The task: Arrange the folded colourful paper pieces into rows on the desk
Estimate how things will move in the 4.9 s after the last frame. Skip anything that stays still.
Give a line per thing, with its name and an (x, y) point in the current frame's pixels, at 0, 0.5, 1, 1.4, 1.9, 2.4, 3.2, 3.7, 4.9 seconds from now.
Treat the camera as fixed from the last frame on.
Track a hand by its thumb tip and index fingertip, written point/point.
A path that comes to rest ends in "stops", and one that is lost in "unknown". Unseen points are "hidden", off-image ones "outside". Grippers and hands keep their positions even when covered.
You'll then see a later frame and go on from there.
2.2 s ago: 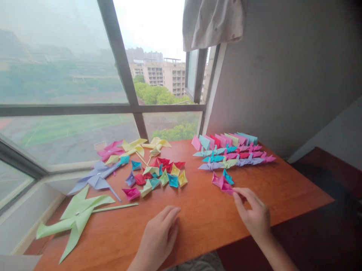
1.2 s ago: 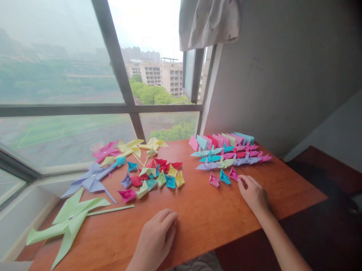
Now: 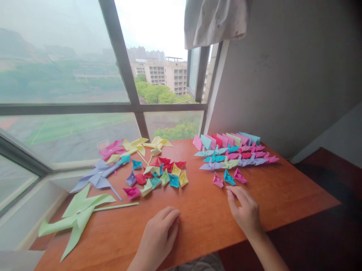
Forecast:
yellow paper boat: (183, 178) (183, 178) (187, 184) (186, 184) (187, 184) (185, 188) (192, 217) (255, 176) (249, 175)
right hand: (231, 194)/(226, 190) (183, 188)/(182, 185) (198, 189)/(195, 192) (193, 191)/(191, 189) (195, 191)/(191, 187) (195, 193)/(191, 194) (208, 218)/(202, 223) (264, 183)/(262, 180) (258, 180)/(256, 178)

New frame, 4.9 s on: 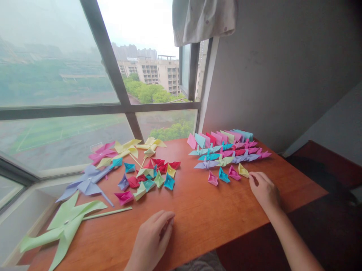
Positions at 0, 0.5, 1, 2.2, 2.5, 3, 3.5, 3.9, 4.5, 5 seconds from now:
blue paper boat: (169, 182) (169, 182) (169, 182) (181, 211) (180, 215) (192, 205) (260, 168) (254, 169) stops
left hand: (171, 222)/(176, 220) (170, 223)/(175, 220) (170, 223)/(176, 220) (169, 215)/(175, 215) (169, 214)/(173, 217) (169, 214)/(173, 209) stops
right hand: (252, 176)/(249, 175) (253, 176)/(251, 173) (193, 190)/(189, 187) (193, 210)/(186, 208) (192, 212)/(187, 211) (206, 206)/(200, 207) (270, 176)/(268, 174) (262, 176)/(260, 174) stops

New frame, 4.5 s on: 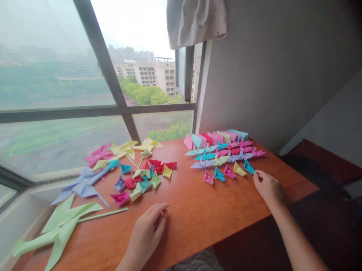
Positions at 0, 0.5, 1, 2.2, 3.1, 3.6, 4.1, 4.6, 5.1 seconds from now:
pale green paper boat: (136, 193) (136, 193) (136, 193) (136, 193) (137, 192) (141, 201) (142, 202) (170, 211) (183, 215)
left hand: (165, 215)/(170, 208) (165, 215)/(170, 209) (165, 215)/(170, 209) (165, 215)/(170, 210) (133, 197)/(132, 192) (138, 207)/(138, 199) (134, 207)/(135, 202) (162, 212)/(165, 212) (176, 212)/(179, 216)
right hand: (256, 175)/(255, 173) (256, 175)/(255, 173) (256, 175)/(255, 173) (256, 174)/(254, 169) (242, 183)/(239, 179) (205, 201)/(200, 197) (205, 202)/(199, 198) (197, 213)/(192, 210) (196, 219)/(191, 221)

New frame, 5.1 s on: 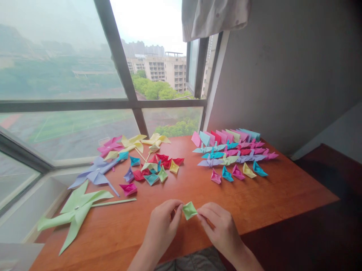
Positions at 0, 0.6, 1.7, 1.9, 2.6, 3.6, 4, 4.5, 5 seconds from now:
pale green paper boat: (189, 211) hidden (268, 166) stops
light green paper boat: (163, 175) (163, 175) (163, 175) (163, 175) (163, 175) (167, 178) (191, 201) (190, 204) (215, 181)
left hand: (182, 206)/(185, 211) (182, 207)/(185, 208) (182, 208)/(185, 209) (182, 208)/(185, 208) (178, 203)/(181, 204) (163, 187)/(165, 188) (180, 209)/(188, 209) (178, 207)/(187, 205) (177, 207)/(183, 202)

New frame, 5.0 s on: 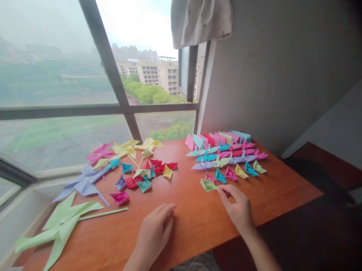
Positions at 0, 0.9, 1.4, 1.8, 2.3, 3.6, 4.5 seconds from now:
light green paper boat: (209, 185) (266, 165) stops
light turquoise paper boat: (144, 185) (144, 185) (144, 185) (144, 185) (144, 185) (146, 185) (182, 207)
left hand: (171, 214)/(177, 208) (172, 215)/(178, 209) (172, 215)/(178, 210) (172, 215)/(178, 209) (171, 215)/(178, 210) (139, 185)/(139, 186) (170, 210)/(173, 212)
right hand: (222, 191)/(219, 190) (275, 170)/(273, 170) (274, 171)/(273, 170) (274, 171)/(273, 170) (276, 169)/(275, 167) (200, 195)/(195, 195) (194, 205)/(190, 202)

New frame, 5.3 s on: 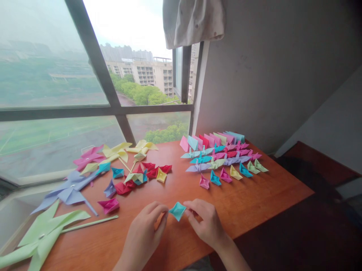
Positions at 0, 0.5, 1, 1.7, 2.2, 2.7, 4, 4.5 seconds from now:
light turquoise paper boat: (178, 211) (198, 195) (235, 178) (266, 164) (267, 164) (264, 166) stops
dark magenta paper boat: (109, 205) (109, 205) (109, 205) (109, 205) (109, 205) (109, 205) (114, 203) (153, 217)
left hand: (166, 214)/(169, 215) (165, 215)/(168, 214) (165, 217)/(169, 216) (165, 217)/(170, 216) (166, 217)/(169, 216) (165, 219)/(173, 216) (101, 209)/(103, 210) (142, 217)/(144, 219)
right hand: (188, 212)/(183, 207) (212, 198)/(209, 196) unknown

